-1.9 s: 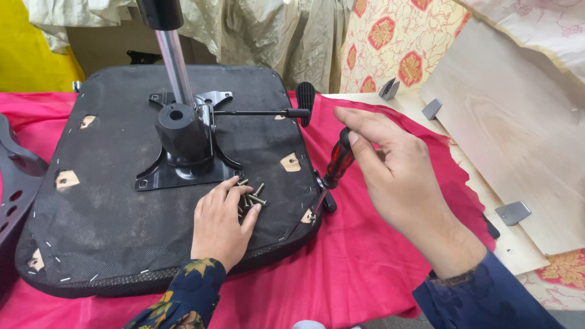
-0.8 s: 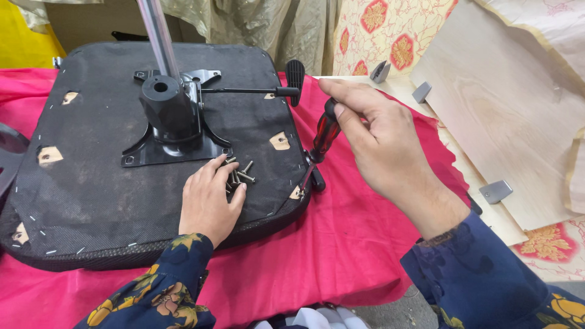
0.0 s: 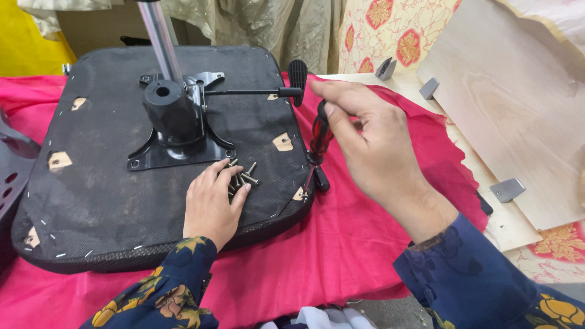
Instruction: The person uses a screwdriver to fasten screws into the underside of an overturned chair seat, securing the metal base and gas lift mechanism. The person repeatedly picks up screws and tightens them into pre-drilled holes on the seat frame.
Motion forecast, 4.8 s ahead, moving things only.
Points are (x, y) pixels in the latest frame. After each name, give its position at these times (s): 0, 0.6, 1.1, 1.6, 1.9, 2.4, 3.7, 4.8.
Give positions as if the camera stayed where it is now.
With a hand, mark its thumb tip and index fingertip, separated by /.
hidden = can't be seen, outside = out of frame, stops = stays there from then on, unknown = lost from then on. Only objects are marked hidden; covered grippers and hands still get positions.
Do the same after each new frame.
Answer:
red and black screwdriver: (319, 146) (324, 145) (326, 145) (329, 147) (328, 149) (329, 144) (334, 151) (327, 144)
left hand: (247, 186)/(239, 167) (251, 177)/(242, 169) (250, 181)/(240, 168) (247, 181)/(239, 167) (247, 182)/(239, 168) (247, 182)/(239, 168) (246, 183)/(239, 169) (262, 193)/(262, 177)
right hand: (327, 105)/(314, 80) (334, 105)/(327, 80) (333, 117)/(337, 87) (347, 94)/(339, 96) (339, 108)/(346, 108) (353, 104)/(339, 96) (348, 111)/(359, 110) (350, 105)/(336, 97)

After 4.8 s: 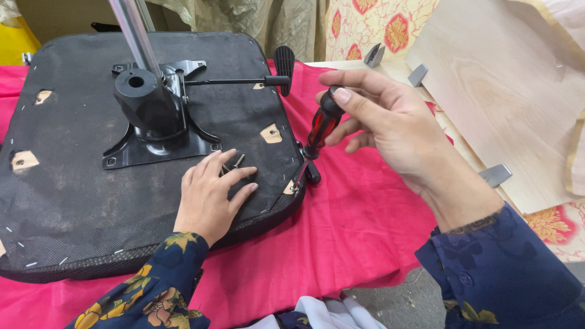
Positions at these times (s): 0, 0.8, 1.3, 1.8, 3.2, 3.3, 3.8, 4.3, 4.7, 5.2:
red and black screwdriver: (318, 137) (314, 148) (311, 145) (311, 138) (305, 145) (311, 146) (311, 139) (317, 141) (317, 152) (307, 140)
left hand: (252, 189)/(252, 172) (240, 181)/(237, 174) (236, 180)/(235, 173) stops
right hand: (341, 95)/(326, 86) (319, 111)/(336, 108) (316, 110)/(327, 101) (332, 98)/(318, 90) (304, 106)/(318, 103) (308, 106)/(332, 105) (324, 97)/(316, 93) (338, 91)/(314, 92) (320, 108)/(336, 108) (329, 101)/(314, 92)

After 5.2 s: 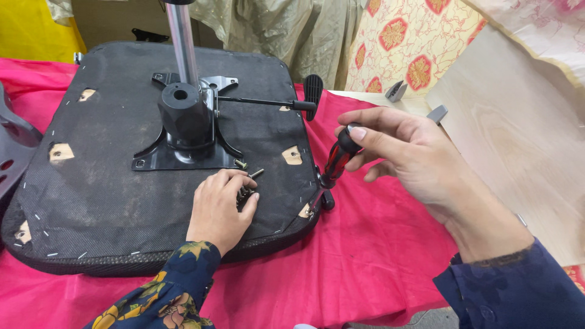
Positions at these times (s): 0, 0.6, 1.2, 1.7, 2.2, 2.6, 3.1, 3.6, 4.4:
red and black screwdriver: (334, 167) (339, 164) (334, 163) (342, 170) (338, 177) (331, 163) (337, 167) (331, 171) (340, 178)
left hand: (255, 196)/(250, 187) (253, 192)/(252, 185) (254, 191)/(251, 186) (255, 194)/(252, 189) (254, 196)/(251, 190) (254, 194)/(250, 187) (254, 193)/(251, 188) (258, 197)/(258, 191) (310, 213)/(303, 206)
right hand: (359, 133)/(344, 123) (367, 134)/(348, 118) (354, 130)/(334, 115) (355, 122)/(351, 135) (341, 141)/(362, 140) (350, 131)/(332, 120) (344, 123)/(340, 129) (330, 143)/(345, 135) (337, 150)/(364, 152)

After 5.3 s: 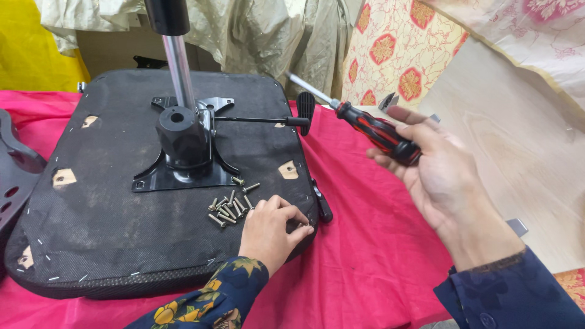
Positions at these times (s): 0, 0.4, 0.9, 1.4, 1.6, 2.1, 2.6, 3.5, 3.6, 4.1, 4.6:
red and black screwdriver: (361, 122) (319, 164) (320, 194) (289, 200) (290, 201) (291, 202) (291, 202) (292, 204) (293, 204) (319, 153) (306, 117)
left hand: (308, 230)/(301, 226) (309, 227)/(301, 224) (258, 194)/(256, 185) (258, 179)/(257, 166) (273, 172)/(273, 168) (284, 174)/(279, 172) (284, 175)/(282, 168) (284, 170)/(284, 163) (284, 168)/(286, 163) (291, 168)/(287, 165) (289, 167)/(286, 166)
right hand: (406, 124)/(391, 114) (332, 182)/(322, 157) (306, 221)/(303, 201) (279, 228)/(277, 215) (282, 227)/(280, 218) (280, 227)/(279, 216) (280, 230)/(280, 217) (281, 234)/(282, 221) (281, 234)/(283, 221) (322, 161)/(322, 146) (304, 114)/(313, 90)

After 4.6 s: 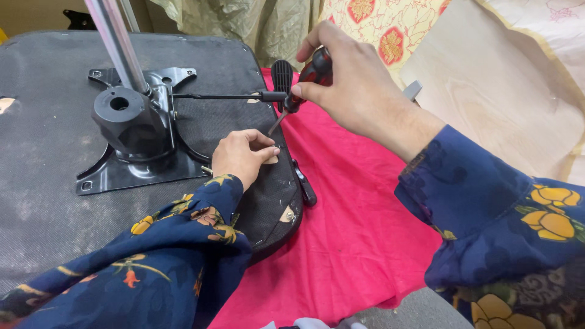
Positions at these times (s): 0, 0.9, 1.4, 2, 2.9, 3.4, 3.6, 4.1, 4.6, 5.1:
red and black screwdriver: (299, 93) (296, 98) (293, 101) (292, 109) (300, 102) (296, 98) stops
right hand: (296, 89)/(309, 57) (293, 94)/(303, 61) (295, 81)/(299, 61) (306, 104)/(294, 94) (308, 72)/(313, 69) (298, 58)/(302, 60) (290, 51)/(288, 34) (300, 50)/(292, 38) (305, 50)/(294, 27) (292, 49)/(296, 42)

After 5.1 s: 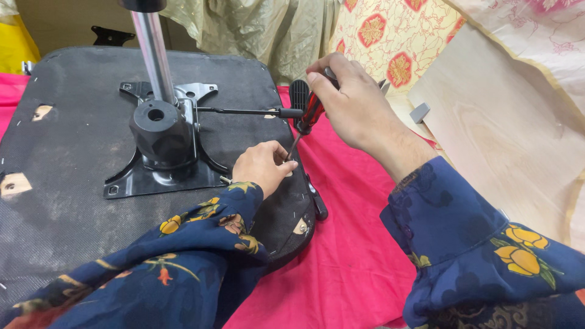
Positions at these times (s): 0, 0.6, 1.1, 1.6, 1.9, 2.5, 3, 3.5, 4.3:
red and black screwdriver: (310, 114) (310, 118) (310, 119) (331, 133) (333, 141) (303, 180) stops
right hand: (311, 74)/(314, 68) (315, 77)/(313, 70) (312, 98)/(309, 74) (348, 106)/(360, 108) (344, 154)/(343, 148) (288, 194)/(287, 183) (289, 193)/(282, 186) stops

